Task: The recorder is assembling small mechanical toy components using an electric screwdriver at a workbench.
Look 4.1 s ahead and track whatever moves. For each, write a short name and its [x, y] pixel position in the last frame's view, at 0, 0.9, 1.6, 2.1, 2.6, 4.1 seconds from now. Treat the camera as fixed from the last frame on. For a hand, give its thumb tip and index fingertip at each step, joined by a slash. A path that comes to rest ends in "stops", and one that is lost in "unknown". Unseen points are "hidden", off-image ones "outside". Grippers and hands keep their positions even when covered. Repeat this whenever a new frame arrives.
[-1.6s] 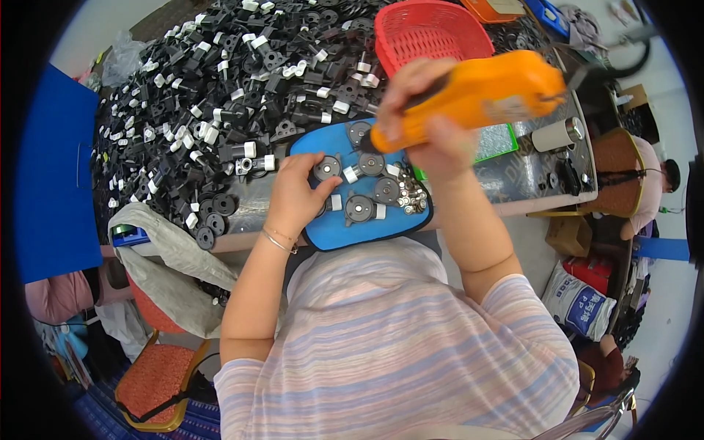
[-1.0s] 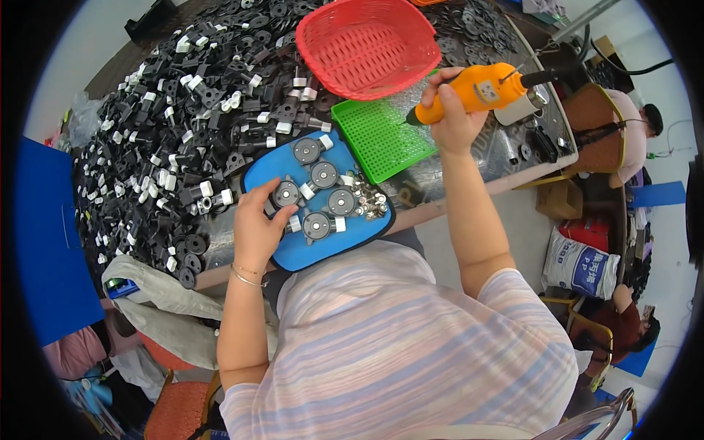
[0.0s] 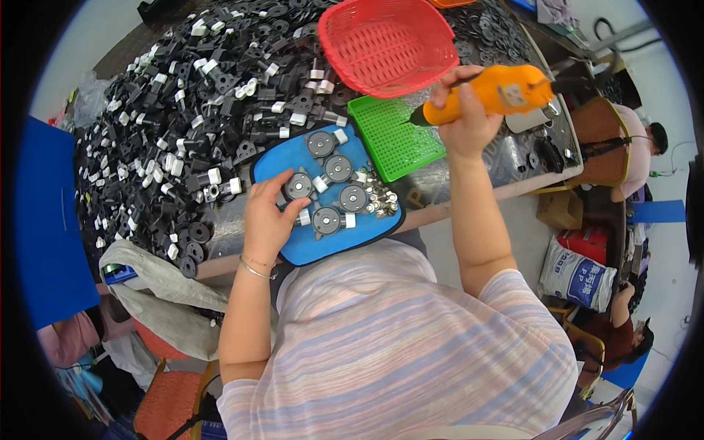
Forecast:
orange electric screwdriver: [487, 95] [319, 134] [358, 135] [350, 141] [299, 152] [487, 128]
left hand: [305, 204]/[290, 174] [312, 200]/[297, 177] [298, 195]/[294, 190] [307, 197]/[293, 181] [310, 191]/[294, 180] [304, 201]/[285, 175]
right hand: [456, 88]/[461, 73] [270, 179]/[272, 150] [304, 174]/[297, 138] [294, 180]/[290, 143] [259, 200]/[257, 167] [453, 132]/[452, 115]

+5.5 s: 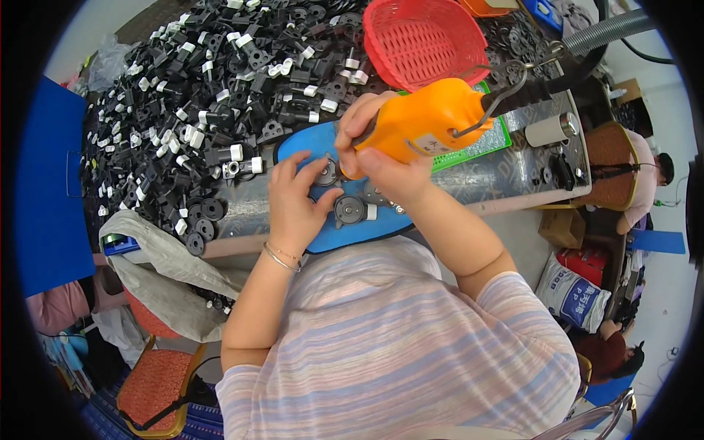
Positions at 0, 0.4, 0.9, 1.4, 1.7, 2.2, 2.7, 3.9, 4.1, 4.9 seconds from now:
orange electric screwdriver: [416, 125] [436, 133] [428, 141] [399, 123] [361, 124] [532, 132] [526, 140] [431, 175] [414, 178] [532, 141]
left hand: [334, 189]/[322, 165] [329, 186]/[324, 181] [330, 188]/[325, 183] [334, 188]/[315, 160] [333, 189]/[319, 164] [331, 188]/[312, 160] [327, 189]/[308, 162] [350, 225]/[340, 197] [350, 221]/[340, 195] [354, 228]/[337, 201]
right hand: [352, 156]/[352, 125] [377, 162]/[370, 128] [366, 173]/[361, 134] [336, 157]/[341, 125] [314, 172]/[311, 136] [499, 129]/[506, 110] [501, 134]/[504, 120] [353, 208]/[363, 178] [345, 208]/[355, 184] [505, 151]/[495, 121]

